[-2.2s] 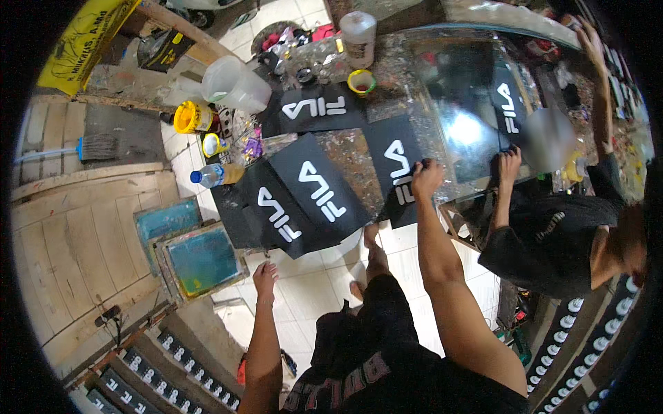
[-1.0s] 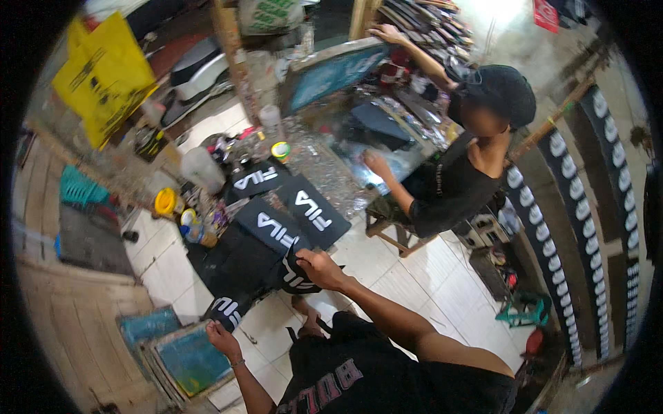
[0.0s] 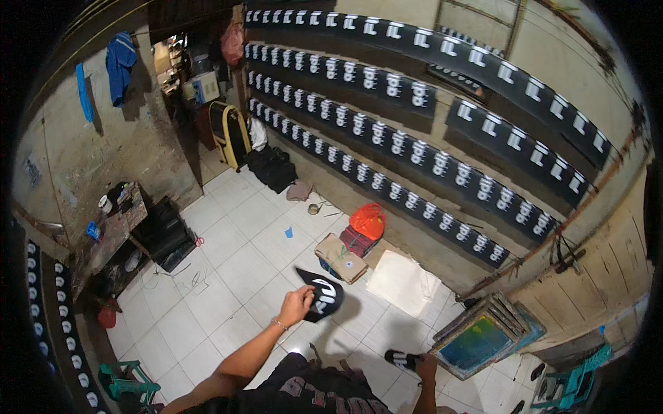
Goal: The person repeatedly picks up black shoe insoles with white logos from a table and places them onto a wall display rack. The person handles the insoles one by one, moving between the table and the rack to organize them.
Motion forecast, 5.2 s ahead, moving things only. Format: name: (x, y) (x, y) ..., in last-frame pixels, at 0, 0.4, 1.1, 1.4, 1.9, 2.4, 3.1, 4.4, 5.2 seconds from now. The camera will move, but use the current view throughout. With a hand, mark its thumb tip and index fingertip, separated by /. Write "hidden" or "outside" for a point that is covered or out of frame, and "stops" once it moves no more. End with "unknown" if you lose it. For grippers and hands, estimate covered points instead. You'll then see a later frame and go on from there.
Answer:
black FILA logo piece: (402, 360) (373, 267) (321, 8) outside outside outside stops
black FILA logo piece: (322, 295) (263, 251) (267, 136) (271, 123) (283, 116) (287, 99) (280, 91) outside outside
left hand: (312, 296)/(313, 288) (257, 241)/(257, 242) (254, 133)/(254, 133) (259, 115)/(261, 118) (272, 109)/(273, 110) (270, 91)/(271, 90) (261, 95)/(262, 95) (298, 106)/(300, 108) (318, 243)/(318, 241)
right hand: (414, 360)/(417, 357) (385, 261)/(387, 259) (335, 1)/outside outside outside (311, 57)/(319, 55) (290, 78)/(293, 82) outside (251, 322)/(246, 320)

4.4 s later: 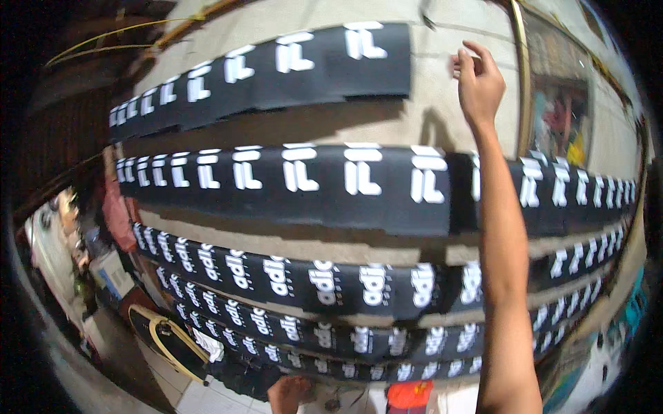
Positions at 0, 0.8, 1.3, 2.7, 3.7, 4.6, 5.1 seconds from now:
black FILA logo piece: hidden hidden hidden hidden hidden (488, 412) (470, 4)
left hand: (299, 383)/(301, 379) outside unknown

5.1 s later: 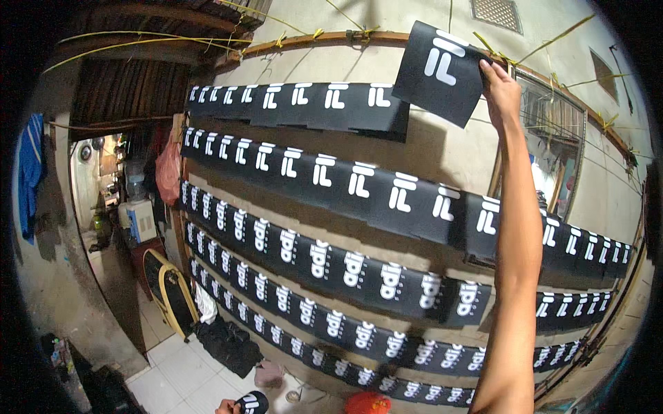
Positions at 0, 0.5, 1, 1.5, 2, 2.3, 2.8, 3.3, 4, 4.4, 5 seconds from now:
black FILA logo piece: (252, 404) (261, 383) (270, 365) (293, 393) (361, 352) (488, 74) (473, 87) (471, 124) stops
black FILA logo piece: (440, 72) (440, 77) (426, 112) stops
left hand: (236, 405)/(235, 406) (240, 371)/(239, 373) (251, 367)/(251, 369) (267, 388)/(265, 384) (292, 395)/(291, 388) (305, 378)/(304, 373) (312, 370)/(312, 365) (326, 391)/(327, 390) outside unknown
right hand: (482, 67)/(478, 67) (458, 66)/(463, 74) (461, 99)/(473, 93) (321, 387)/(325, 365) (396, 340)/(398, 345) (518, 74)/(512, 75) (490, 84)/(494, 83) (514, 119)/(518, 113) unknown

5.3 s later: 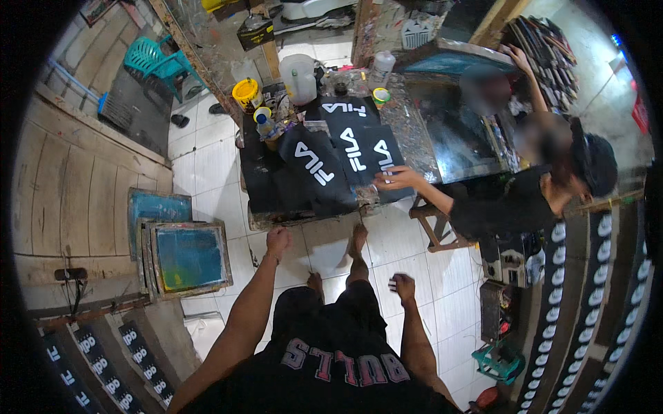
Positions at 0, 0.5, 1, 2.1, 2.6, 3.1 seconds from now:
black FILA logo piece: (314, 166) (314, 166) (312, 162) (228, 305) (250, 411) outside
black FILA logo piece: (353, 150) (370, 100) (356, 100) hidden hidden outside
left hand: (287, 230)/(289, 229) (285, 198)/(280, 199) (292, 190)/(290, 193) (241, 314)/(241, 317) (255, 397)/(251, 395) outside
right hand: (395, 275)/(392, 276) (369, 158)/(374, 155) (366, 157)/(367, 158) (296, 141)/(301, 128) (254, 226)/(245, 206) (221, 379)/(216, 377)

